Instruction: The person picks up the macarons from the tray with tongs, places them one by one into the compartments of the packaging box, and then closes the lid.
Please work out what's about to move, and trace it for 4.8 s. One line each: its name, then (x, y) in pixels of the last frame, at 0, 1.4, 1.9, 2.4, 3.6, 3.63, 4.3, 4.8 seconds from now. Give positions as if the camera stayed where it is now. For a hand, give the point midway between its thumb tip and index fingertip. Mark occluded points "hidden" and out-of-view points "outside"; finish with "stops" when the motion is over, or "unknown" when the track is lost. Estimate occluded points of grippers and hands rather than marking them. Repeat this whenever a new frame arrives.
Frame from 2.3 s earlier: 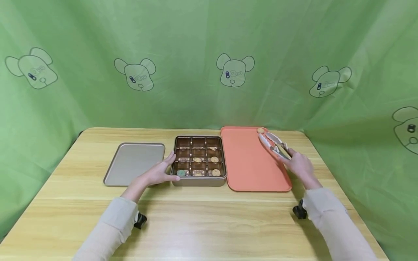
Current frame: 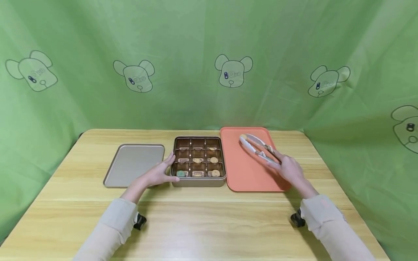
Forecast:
metal tongs with white tips: (263, 152) (228, 151) (225, 151) (233, 151) (260, 152) (261, 152) (282, 154) (292, 155)
orange-yellow macaron: (244, 137) (205, 139) (198, 149) stops
right hand: (279, 155) (246, 155) (241, 155) (249, 155) (273, 158) (274, 158) (292, 166) (301, 167)

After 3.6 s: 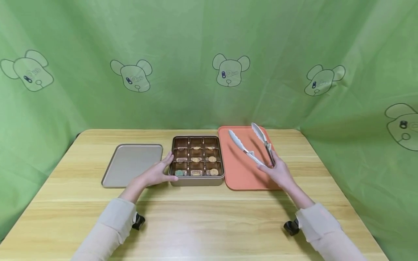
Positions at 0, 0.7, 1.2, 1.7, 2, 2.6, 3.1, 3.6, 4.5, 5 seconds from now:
metal tongs with white tips: (259, 150) (279, 152) (289, 153) (294, 156) (295, 158) (295, 160) stops
right hand: (272, 156) (289, 164) (298, 165) (304, 165) (305, 167) (305, 169) (306, 170) (297, 154) (233, 161) (205, 173)

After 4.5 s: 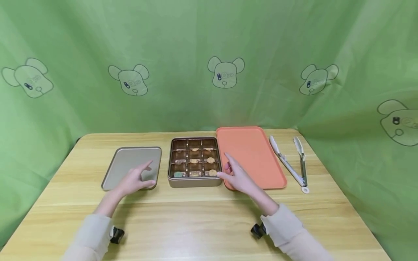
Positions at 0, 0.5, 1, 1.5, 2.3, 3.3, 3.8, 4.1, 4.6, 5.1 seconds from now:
square metal box lid: (133, 168) (133, 168) (133, 168) (133, 168) (133, 169) (137, 147) (161, 136) (172, 132) (195, 131) (198, 140)
left hand: (165, 170) (138, 171) (123, 176) (122, 181) (126, 182) (125, 164) (147, 154) (159, 150) (179, 151) (174, 142)
right hand: (231, 161) (203, 174) (177, 185) (164, 183) (164, 179) (177, 165) (202, 157) (214, 150) (242, 131) (245, 134)

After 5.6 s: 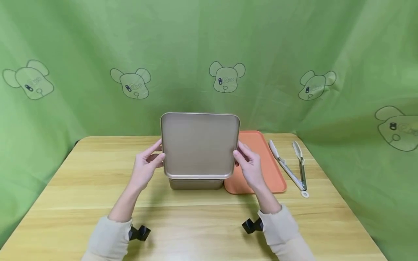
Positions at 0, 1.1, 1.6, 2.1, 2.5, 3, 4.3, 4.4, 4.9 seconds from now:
square metal box lid: (199, 145) (203, 144) (198, 148) (199, 148) (197, 152) (196, 155) stops
left hand: (174, 147) (178, 146) (179, 151) (184, 155) unknown
right hand: (245, 145) (244, 147) (240, 151) (240, 154) (233, 159) (233, 163) (232, 166) stops

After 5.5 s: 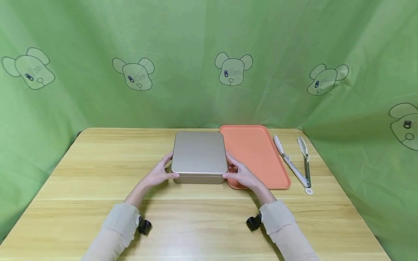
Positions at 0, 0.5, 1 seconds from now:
left hand: (187, 162) (184, 158) (188, 152)
right hand: (235, 162) (236, 158) (232, 151)

